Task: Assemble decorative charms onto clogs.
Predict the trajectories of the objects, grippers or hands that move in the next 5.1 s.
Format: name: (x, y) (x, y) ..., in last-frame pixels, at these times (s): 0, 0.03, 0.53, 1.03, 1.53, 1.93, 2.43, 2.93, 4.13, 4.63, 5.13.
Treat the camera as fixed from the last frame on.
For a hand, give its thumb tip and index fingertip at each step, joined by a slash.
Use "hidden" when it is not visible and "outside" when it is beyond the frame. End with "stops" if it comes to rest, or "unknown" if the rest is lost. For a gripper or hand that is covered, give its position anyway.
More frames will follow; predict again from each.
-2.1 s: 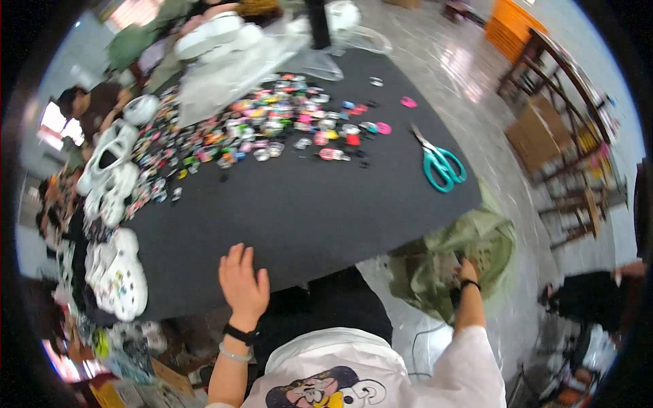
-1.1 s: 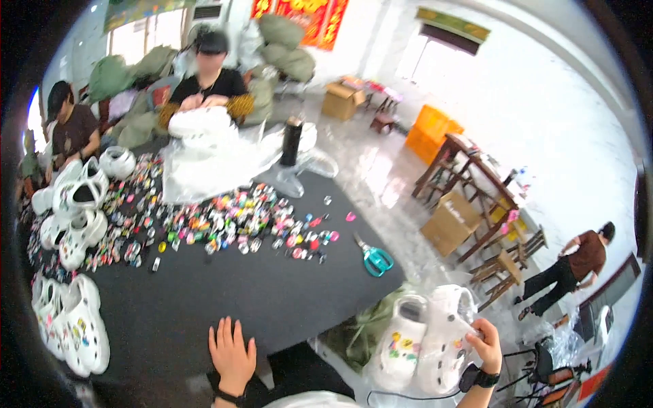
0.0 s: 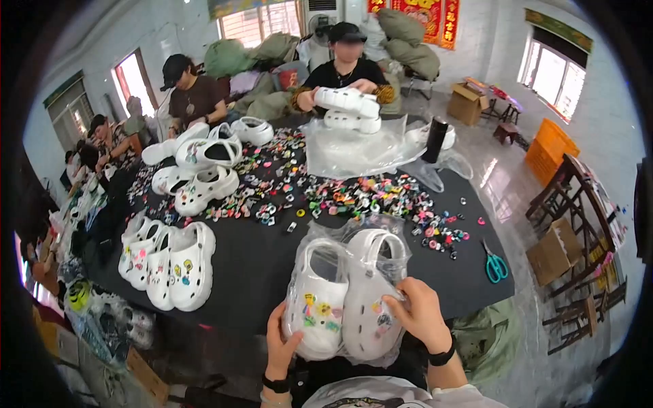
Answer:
white clog with yellow and green charms: (318, 299) (316, 300) (311, 307) (310, 305) (296, 277) (342, 268) (336, 260) (335, 250) (340, 345) (372, 286) (341, 260)
white clog with pink and black charms: (373, 295) (372, 296) (364, 310) (366, 314) (339, 326) (294, 282) (289, 284) (297, 284) (325, 396) (338, 329) (294, 289)
clear plastic shoe bag: (348, 288) (345, 289) (339, 296) (337, 297) (330, 294) (325, 295) (322, 292) (325, 290) (335, 362) (221, 366) (243, 386)
left hand: (300, 332)/(283, 306) (299, 332)/(282, 305) (291, 338)/(276, 318) (326, 364)/(306, 340) (258, 337)/(255, 323) (252, 344)/(246, 325) (311, 337)/(275, 307) (315, 339)/(286, 313) (265, 333)/(269, 327) (200, 319)/(195, 310) (179, 320)/(169, 309)
right hand: (383, 301)/(397, 294) (383, 302)/(398, 295) (371, 304)/(377, 289) (347, 294)/(341, 276) (371, 214)/(359, 213) (348, 244)/(344, 238) (330, 303)/(327, 282) (323, 279)/(318, 274) (375, 385)/(360, 386) (384, 330)/(372, 322) (326, 301)/(311, 275)

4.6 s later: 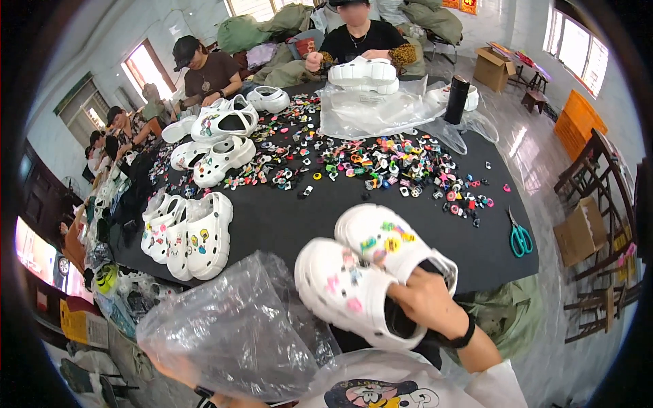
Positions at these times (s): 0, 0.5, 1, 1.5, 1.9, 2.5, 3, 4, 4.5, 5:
white clog with yellow and green charms: (393, 248) (362, 219) (361, 229) stops
white clog with pink and black charms: (355, 293) (312, 249) (307, 252) (307, 252) (307, 252) (307, 252) (298, 241) (306, 252) stops
clear plastic shoe bag: (237, 328) (256, 350) (251, 378) (319, 358) (333, 349) (369, 347) (402, 213) (367, 227) stops
thin white string tie: hidden (334, 262) (334, 262) (334, 262) (334, 262) (334, 262) (334, 262) (319, 259) (314, 276) (325, 284)
left hand: (218, 282)/(214, 273) (195, 283)/(187, 273) (208, 306)/(194, 295) (318, 357)/(320, 336) (315, 325)/(325, 304) (351, 359)/(364, 354) (351, 269)/(340, 239) (300, 267)/(308, 270) (311, 288)/(313, 289) (326, 301)/(326, 299)
right hand: (402, 296)/(390, 286) (344, 263)/(328, 234) (313, 378)/(282, 336) (337, 371)/(328, 363) (359, 360)/(353, 354) (380, 366)/(360, 318) (431, 212)/(415, 210) (382, 239)/(368, 217) (522, 240)/(528, 230) (522, 244)/(531, 230)

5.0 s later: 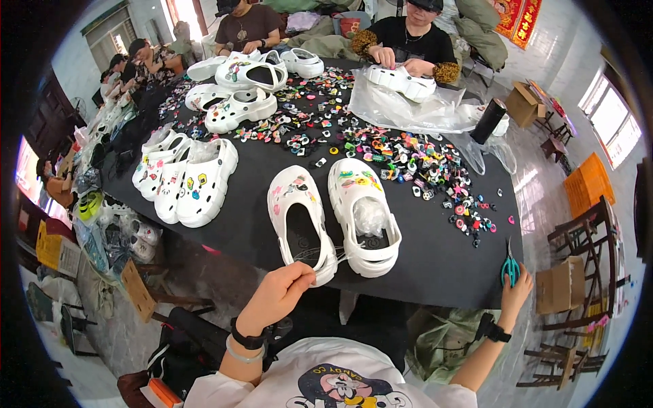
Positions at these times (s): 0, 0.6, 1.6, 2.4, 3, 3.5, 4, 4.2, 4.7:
teal-handled scissors: (510, 265) (517, 267) (517, 267) (512, 265) (441, 299) (354, 318) (353, 312) (373, 309) (489, 272)
thin white string tie: (326, 262) (338, 267) (346, 288) (324, 289) (327, 292) (313, 295) (302, 304) (276, 304) (216, 350)
left hand: (312, 279)/(312, 277) (297, 289)/(302, 294) (338, 337)/(324, 321) (321, 324)/(312, 327) (319, 329)/(310, 330) (313, 330)/(305, 329) (311, 331)/(301, 332) (274, 336)/(266, 337) (215, 356)/(216, 367)
right hand: (508, 275)/(520, 264) (348, 253)/(347, 239) (332, 337)/(321, 310) (516, 272)/(523, 269) (451, 316)/(453, 279) (382, 330)/(347, 318) (362, 322)/(348, 314) (390, 317)/(369, 305) (501, 267)/(499, 250)

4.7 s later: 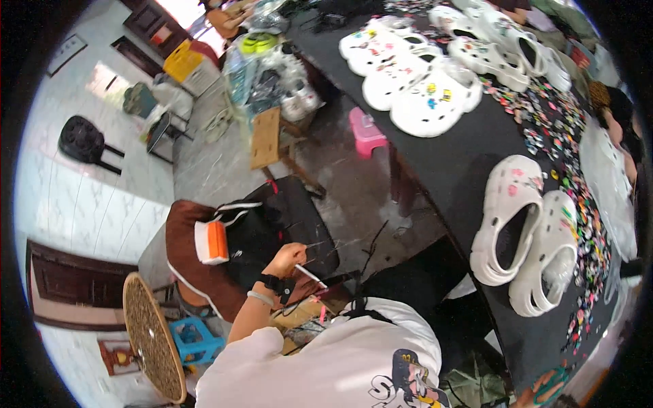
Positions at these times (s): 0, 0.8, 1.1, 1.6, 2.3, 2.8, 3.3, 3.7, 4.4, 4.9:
white clog with yellow and green charms: (546, 255) (546, 255) (546, 255) (546, 255) (543, 260) (522, 274) (506, 265) (502, 266) (513, 231) (508, 251)
white clog with pink and black charms: (507, 219) (507, 219) (507, 219) (507, 219) (519, 209) (541, 216) (539, 233) (534, 229) (542, 264) (531, 293)
left hand: (305, 246)/(297, 257) (289, 321)/(290, 326) (302, 294)/(310, 290) (496, 266)/(515, 232) (497, 255)/(528, 215) (502, 240)/(540, 223) (513, 209)/(550, 209) (498, 189)/(530, 171) (474, 277)/(489, 205) (462, 299)/(490, 226)
right hand: (556, 385)/(564, 371) (569, 369)/(581, 362) (559, 383)/(566, 382) (543, 385)/(556, 381) (524, 295)/(531, 283) (452, 308)/(475, 276) (486, 316)/(507, 290) (558, 266)/(559, 253) (524, 310)/(542, 301) (510, 339)/(528, 332)

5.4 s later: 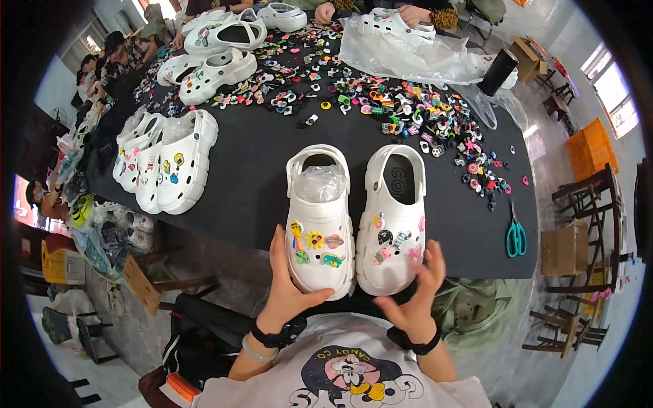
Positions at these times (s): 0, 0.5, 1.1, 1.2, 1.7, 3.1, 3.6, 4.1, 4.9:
white clog with pink and black charms: (392, 219) (406, 209) stops
pink planet charm: (334, 241) (334, 241) (332, 241) (328, 242) (348, 228) (363, 248) hidden hidden hidden
yellow sunflower charm: (314, 240) (314, 240) (314, 240) (314, 240) (314, 240) (297, 228) (353, 295) (370, 285) (356, 281)
left hand: (334, 295)/(280, 230) (344, 287)/(288, 238) (347, 288)/(292, 239) (346, 288)/(291, 238) (344, 289)/(292, 238) (296, 229)/(291, 230) (345, 299)/(339, 297) (310, 235)/(293, 243) (309, 239)/(293, 238)
right hand: (378, 292)/(413, 261) (403, 282)/(412, 250) (326, 249)/(346, 245) (326, 245)/(342, 244) (353, 227)/(349, 231) (370, 244)/(347, 245) (345, 299)/(336, 290) (376, 267)/(364, 274) (361, 263)/(352, 270)

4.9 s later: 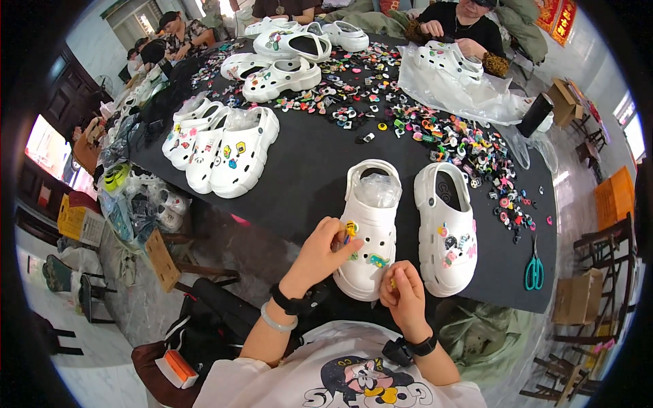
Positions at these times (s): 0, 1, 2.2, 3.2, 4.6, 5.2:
small green charm: (353, 256) (353, 256) (351, 252) (340, 244) (329, 258) (327, 257)
teal rectangular charm: (377, 261) (377, 261) (377, 261) (388, 255) (391, 250) (373, 248)
left hand: (356, 241)/(340, 238) (343, 257)/(338, 255) (351, 253)/(343, 254) (341, 245)/(337, 248) (321, 251)/(323, 259) (342, 249)/(347, 243)
right hand: (400, 269)/(390, 275) (382, 287)/(381, 276) (376, 269)/(393, 263) (391, 250)/(390, 258) (387, 254)/(389, 258) (363, 251)/(378, 248)

